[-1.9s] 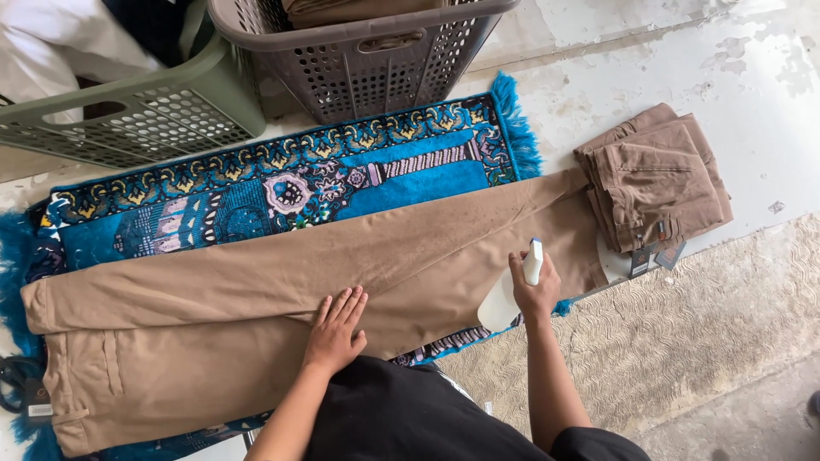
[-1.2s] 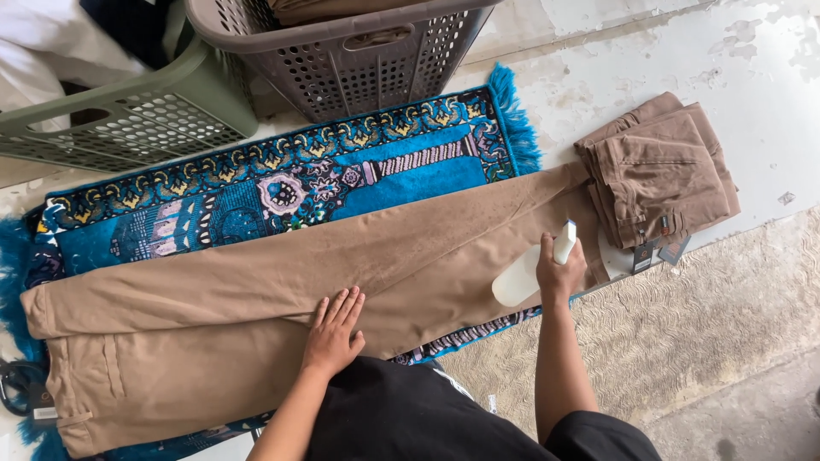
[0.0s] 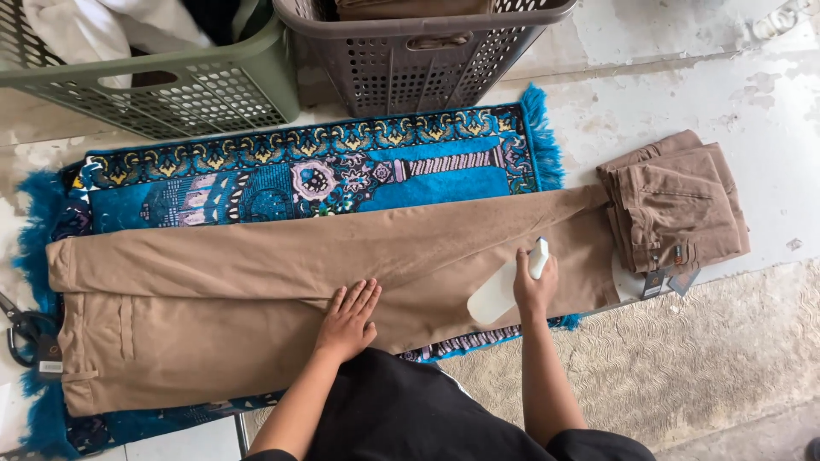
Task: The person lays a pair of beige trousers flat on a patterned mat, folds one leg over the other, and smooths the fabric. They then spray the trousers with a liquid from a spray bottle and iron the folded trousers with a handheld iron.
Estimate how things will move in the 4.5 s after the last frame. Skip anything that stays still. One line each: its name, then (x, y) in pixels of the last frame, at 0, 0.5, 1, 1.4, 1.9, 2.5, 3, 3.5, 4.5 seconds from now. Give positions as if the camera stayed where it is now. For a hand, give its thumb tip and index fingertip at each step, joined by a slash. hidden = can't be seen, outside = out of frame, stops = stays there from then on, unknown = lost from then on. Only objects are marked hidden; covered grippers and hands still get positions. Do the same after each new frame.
white spray bottle: (505, 287) (491, 302) (531, 288) (477, 307) (411, 324) (366, 340) (350, 334) (334, 337) (318, 345)
left hand: (371, 328)/(379, 289) (370, 328)/(378, 288) (370, 327)/(378, 288) (369, 327)/(375, 288) (335, 334)/(329, 299) (317, 346)/(318, 309) (312, 350)/(309, 308) (312, 349)/(307, 307) (299, 354)/(286, 315)
right hand: (524, 250)/(527, 258) (496, 266)/(503, 268) (556, 261)/(560, 269) (475, 276)/(483, 274) (395, 305)/(405, 296) (351, 321)/(359, 311) (334, 313)/(347, 302) (305, 329)/(326, 307) (292, 343)/(298, 327)

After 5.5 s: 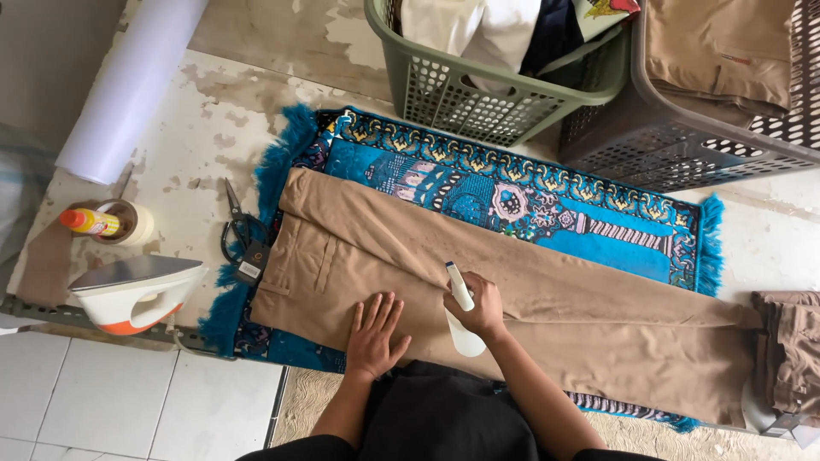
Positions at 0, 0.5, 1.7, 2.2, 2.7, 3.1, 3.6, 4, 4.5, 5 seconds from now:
white spray bottle: (463, 314) (456, 299) (354, 249) (390, 275) (447, 316) (494, 347) (529, 374) (549, 381) (597, 379) (618, 357)
left hand: (412, 336)/(403, 300) (388, 281)/(384, 243) (355, 270)/(349, 239) (362, 272)/(343, 238) (363, 272)/(345, 240) (362, 272)/(347, 241) (474, 330)/(494, 304) (485, 341)/(501, 317) (497, 336)/(513, 313) (500, 337)/(514, 315)
right hand: (445, 297)/(452, 289) (441, 277)/(449, 271) (332, 237)/(345, 228) (366, 262)/(378, 252) (425, 301)/(434, 294) (474, 324)/(484, 320) (518, 343)/(527, 343) (540, 348)/(545, 349) (611, 344)/(611, 348) (613, 327)/(617, 328)

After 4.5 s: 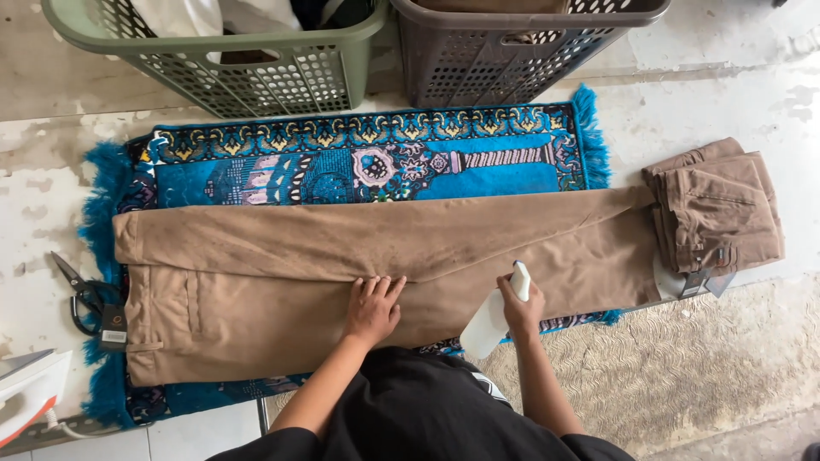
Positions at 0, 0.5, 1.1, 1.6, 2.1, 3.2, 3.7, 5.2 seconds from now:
white spray bottle: (495, 315) (500, 289) (461, 290) (338, 322) (167, 342) outside stops
white and orange iron: (28, 397) (28, 397) (28, 397) (28, 397) (28, 397) (38, 386) (92, 408) (405, 252)
left hand: (396, 307)/(404, 279) (398, 307)/(405, 280) (396, 313)/(402, 283) (342, 354)/(316, 316) (156, 396)/(121, 372) outside (19, 424)/(24, 450) (374, 288)/(367, 291)
right hand: (500, 277)/(505, 279) (494, 260)/(501, 258) (446, 271)/(452, 266) (298, 355)/(305, 308) (126, 388)/(118, 338) outside (149, 430)/(154, 425) (395, 251)/(406, 238)

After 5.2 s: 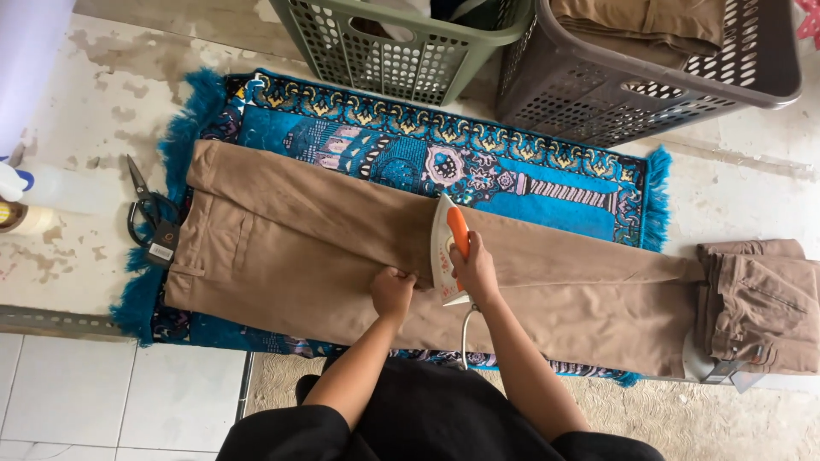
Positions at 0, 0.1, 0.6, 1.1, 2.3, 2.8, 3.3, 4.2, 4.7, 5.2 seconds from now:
white and orange iron: (451, 252) (453, 252) (450, 249) (452, 244) (455, 251) (463, 271) (453, 236) (465, 298) stops
left hand: (416, 278)/(407, 279) (411, 275)/(399, 273) (422, 278)/(414, 245) stops
right hand: (452, 249)/(463, 239) (453, 252)/(465, 244) (454, 255)/(466, 244) (456, 252)/(466, 239) (459, 262)/(467, 249) (468, 286)/(475, 270) (459, 246)/(466, 229) (475, 319)/(480, 297) stops

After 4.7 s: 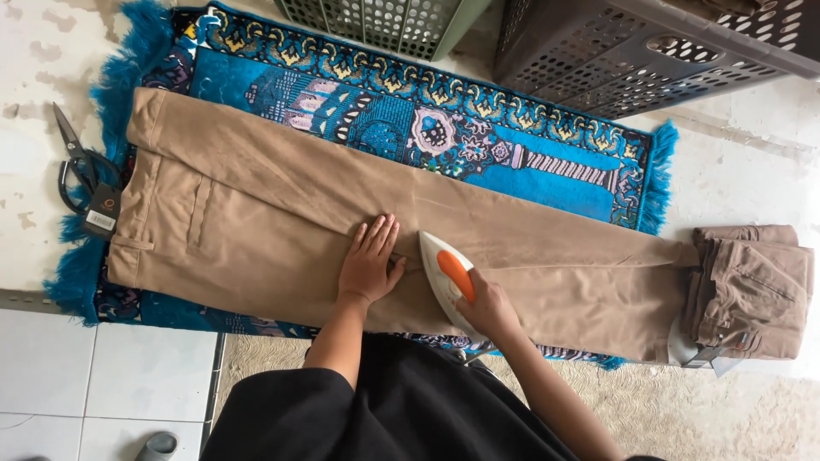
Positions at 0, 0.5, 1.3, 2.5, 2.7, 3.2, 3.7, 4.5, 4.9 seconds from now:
white and orange iron: (450, 279) (450, 277) (449, 285) (451, 294) (447, 281) (464, 281) (490, 286) (454, 220) (472, 239)
left hand: (404, 258)/(398, 222) (405, 259)/(399, 222) (403, 257)/(399, 222) (402, 258)/(398, 222) (401, 258)/(398, 222) (401, 258)/(398, 222) (414, 286)/(418, 252) (411, 283)/(405, 252) (412, 282)/(406, 251)
right hand: (458, 301)/(466, 276) (459, 300)/(465, 277) (460, 308)/(465, 284) (463, 318)/(467, 294) (458, 306)/(464, 283) (469, 306)/(480, 281) (491, 302)/(500, 284) (458, 230)/(469, 214) (476, 251)/(485, 238)

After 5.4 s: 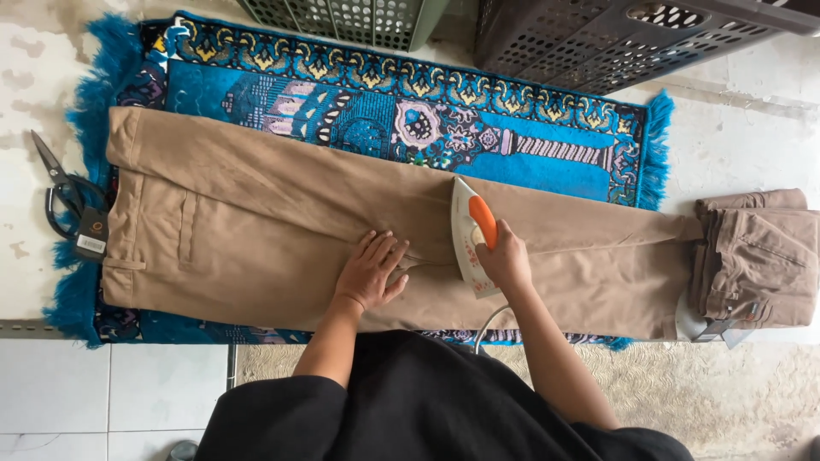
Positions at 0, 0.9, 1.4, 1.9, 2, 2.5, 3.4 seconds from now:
white and orange iron: (475, 234) (453, 227) (526, 229) (474, 221) (501, 224) (578, 230) (640, 235)
right hand: (480, 244)/(487, 231) (459, 239)/(470, 221) (528, 235)/(537, 231) (482, 236)/(494, 220) (510, 231)/(523, 217) (582, 233)/(591, 222) (649, 237)/(652, 233)

